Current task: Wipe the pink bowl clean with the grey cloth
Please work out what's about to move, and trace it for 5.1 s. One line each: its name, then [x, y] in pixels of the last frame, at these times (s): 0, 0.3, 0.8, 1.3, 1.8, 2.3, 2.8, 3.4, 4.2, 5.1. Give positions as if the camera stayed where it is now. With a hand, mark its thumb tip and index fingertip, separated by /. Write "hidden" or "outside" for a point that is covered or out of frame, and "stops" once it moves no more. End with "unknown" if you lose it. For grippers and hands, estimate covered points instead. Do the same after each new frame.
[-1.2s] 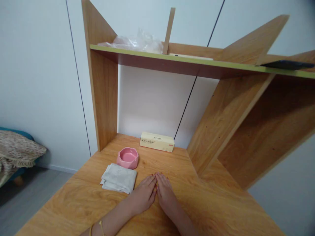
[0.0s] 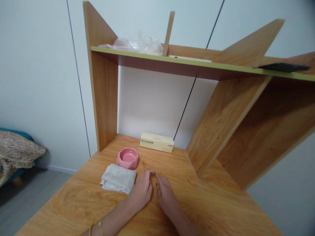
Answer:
pink bowl: [128, 158] [128, 158] [128, 158] [127, 160] [130, 158] [143, 170] [141, 174] [152, 173] [154, 176] [157, 167]
grey cloth: [119, 178] [119, 178] [144, 182] [169, 183] [177, 181] [191, 159] [164, 177] [174, 180] [174, 177] [165, 178]
left hand: [149, 184]/[156, 174] [139, 163]/[144, 156] [120, 152]/[121, 148] [125, 156]/[122, 158] [127, 156]/[126, 153] [140, 165]/[139, 161] [141, 167]/[142, 159] [154, 178]/[152, 159] [153, 184]/[154, 163] [157, 183]/[146, 158]
right hand: [158, 185]/[155, 175] [135, 194]/[132, 182] [158, 181]/[153, 180] [174, 190]/[171, 181] [188, 168]/[187, 168] [193, 149]/[192, 147] [153, 169]/[152, 168] [157, 176]/[168, 164] [162, 173]/[168, 163] [164, 171]/[166, 164]

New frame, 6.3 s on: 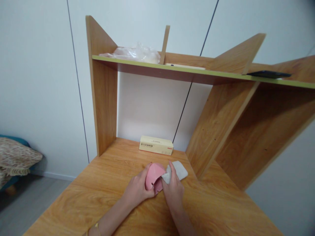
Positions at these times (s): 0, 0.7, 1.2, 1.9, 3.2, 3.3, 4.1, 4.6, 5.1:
pink bowl: [156, 178] [156, 179] [157, 170] [154, 177] [153, 172] [153, 173] [153, 179] [152, 174] [154, 176]
grey cloth: [175, 172] [168, 171] [163, 181] [165, 175] [162, 181] [162, 179] [164, 176] [161, 179] [164, 180]
left hand: [153, 189]/[152, 165] [154, 191]/[153, 165] [157, 186]/[147, 163] [153, 188]/[150, 171] [155, 186]/[149, 172] [154, 186]/[148, 171] [153, 187]/[149, 170] [151, 178]/[145, 161] [156, 189]/[149, 168]

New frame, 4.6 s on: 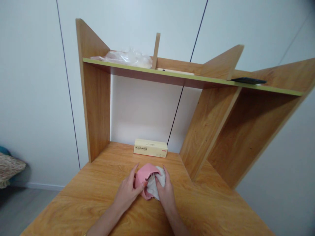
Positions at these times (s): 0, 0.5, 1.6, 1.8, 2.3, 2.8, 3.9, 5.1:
left hand: [145, 183]/[139, 165] [150, 193]/[143, 172] [146, 186]/[141, 167] [149, 188]/[141, 165] [148, 194]/[141, 170] [147, 193]/[144, 172] [146, 191]/[141, 165] [149, 192]/[142, 167]

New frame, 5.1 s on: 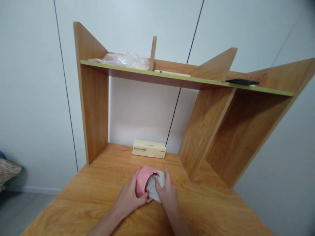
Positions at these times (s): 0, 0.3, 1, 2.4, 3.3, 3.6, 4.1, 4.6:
pink bowl: [146, 180] [145, 185] [146, 186] [145, 186] [143, 181] [138, 175] [130, 167] [152, 174]
grey cloth: [155, 186] [155, 184] [156, 183] [155, 185] [155, 187] [160, 186] [142, 206] [145, 207]
left hand: [147, 194]/[140, 168] [145, 195]/[142, 171] [143, 196]/[142, 172] [143, 191]/[143, 172] [142, 188]/[141, 172] [133, 172]/[135, 177] [124, 169]/[126, 180] [142, 184]/[141, 169]
right hand: [158, 180]/[164, 168] [157, 180]/[163, 165] [158, 182]/[162, 166] [156, 185]/[157, 170] [158, 177]/[166, 167] [168, 176]/[175, 169] [147, 185]/[145, 186] [160, 170]/[159, 167]

